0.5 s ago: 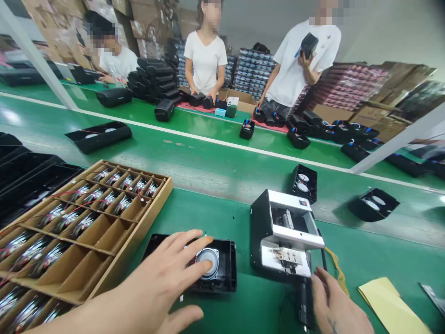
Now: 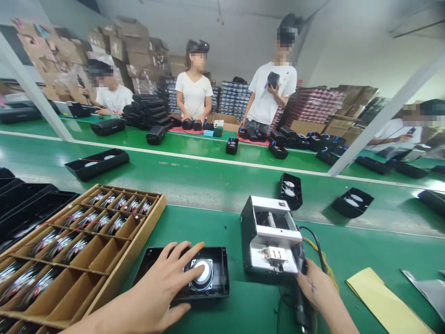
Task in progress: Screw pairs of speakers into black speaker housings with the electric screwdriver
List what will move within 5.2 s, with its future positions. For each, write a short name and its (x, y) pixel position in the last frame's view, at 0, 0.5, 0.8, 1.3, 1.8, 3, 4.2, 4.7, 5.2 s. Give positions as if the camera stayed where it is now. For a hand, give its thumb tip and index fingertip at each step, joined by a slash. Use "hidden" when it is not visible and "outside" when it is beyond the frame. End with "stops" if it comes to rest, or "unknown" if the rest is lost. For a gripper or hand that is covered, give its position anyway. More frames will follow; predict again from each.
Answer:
black electric screwdriver: (302, 289) outside (431, 284) (336, 240) (307, 270) (264, 243) hidden (332, 248) (294, 251)
left hand: (175, 301)/(203, 274) (182, 310)/(209, 284) (191, 333)/(224, 305) (193, 331)/(225, 300) (195, 333)/(223, 300) (201, 331)/(223, 301) outside/(217, 303) (180, 331)/(217, 305) outside/(223, 311)
right hand: (294, 264)/(297, 266) outside outside/(381, 236) (374, 261)/(310, 220) (371, 270)/(308, 218) (280, 254)/(247, 229) unknown

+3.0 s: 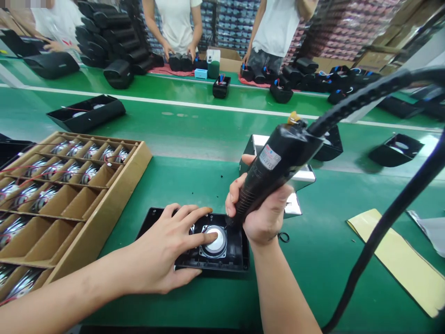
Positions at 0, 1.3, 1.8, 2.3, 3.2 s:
black electric screwdriver: (268, 173) hidden (400, 164) (322, 175) (217, 190)
left hand: (193, 263)/(216, 240) (175, 271)/(209, 242) (170, 265)/(208, 243) (192, 280)/(215, 248) (189, 278)/(216, 246)

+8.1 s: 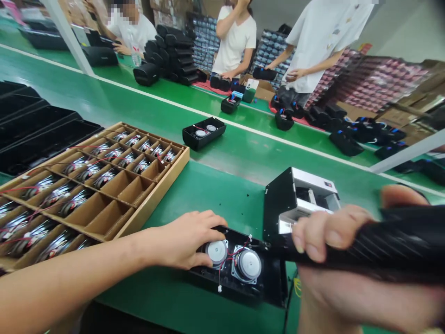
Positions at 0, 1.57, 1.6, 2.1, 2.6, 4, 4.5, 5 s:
black electric screwdriver: (372, 247) (269, 208) (268, 207) (263, 208) (287, 213) outside (357, 229) (264, 205)
left hand: (209, 265)/(223, 245) (213, 263)/(222, 247) (213, 263)/(222, 247) (212, 263)/(221, 248) (210, 260)/(224, 245) (176, 286)/(223, 255) (191, 288)/(225, 260) (193, 287)/(227, 256)
right hand: outside/(395, 193) (287, 223)/(246, 197) (285, 223)/(245, 197) (279, 221)/(243, 196) (318, 231)/(269, 190) outside/(406, 207) outside/(350, 180) (299, 213)/(250, 181)

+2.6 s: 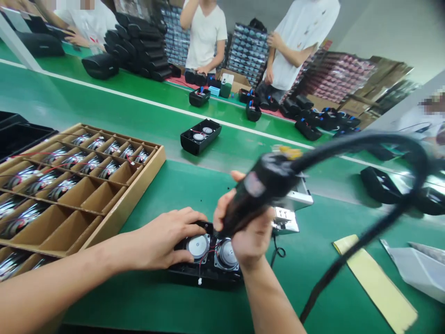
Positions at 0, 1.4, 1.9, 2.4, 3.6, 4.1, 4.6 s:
black electric screwdriver: (249, 198) (378, 208) (302, 202) (227, 193) (204, 199) (200, 203) (434, 212)
left hand: (192, 256)/(205, 239) (156, 287)/(204, 248) (173, 286)/(206, 252) (174, 285)/(208, 249) (174, 285)/(209, 248) (176, 286)/(207, 251) (149, 285)/(195, 236)
right hand: (273, 209)/(234, 179) outside/(350, 180) (397, 217)/(295, 160) (251, 195)/(217, 173) (225, 210)/(195, 188) (218, 210)/(193, 188) outside/(400, 177)

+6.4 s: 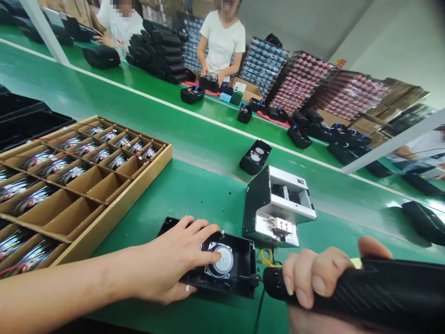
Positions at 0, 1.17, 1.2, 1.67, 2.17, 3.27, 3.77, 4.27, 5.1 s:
black electric screwdriver: (369, 290) (327, 281) (327, 281) (323, 279) (311, 295) hidden hidden outside (398, 236)
left hand: (192, 287)/(221, 262) (192, 293)/(220, 259) (192, 293)/(220, 259) (192, 292)/(220, 259) (195, 292)/(218, 262) (219, 276)/(222, 277) (213, 276)/(224, 282) (287, 202)/(286, 204) (183, 300)/(220, 259)
right hand: outside/(366, 242) (390, 319)/(317, 242) (389, 317)/(316, 242) (367, 304)/(309, 241) (305, 280)/(286, 270) unknown

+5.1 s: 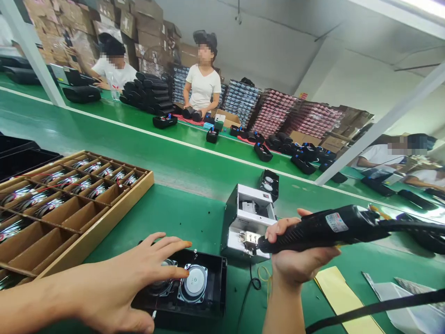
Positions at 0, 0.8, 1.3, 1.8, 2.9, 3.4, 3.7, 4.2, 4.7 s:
black electric screwdriver: (314, 232) (253, 253) (204, 270) (212, 265) (193, 298) (211, 287) (248, 262) (303, 224) (304, 229)
left hand: (148, 327)/(190, 277) (156, 316)/(189, 278) (159, 314)/(190, 276) (159, 316)/(191, 275) (161, 314)/(190, 277) (158, 324)/(187, 280) (172, 286)/(171, 288) (150, 271)/(162, 282) (137, 316)/(177, 265)

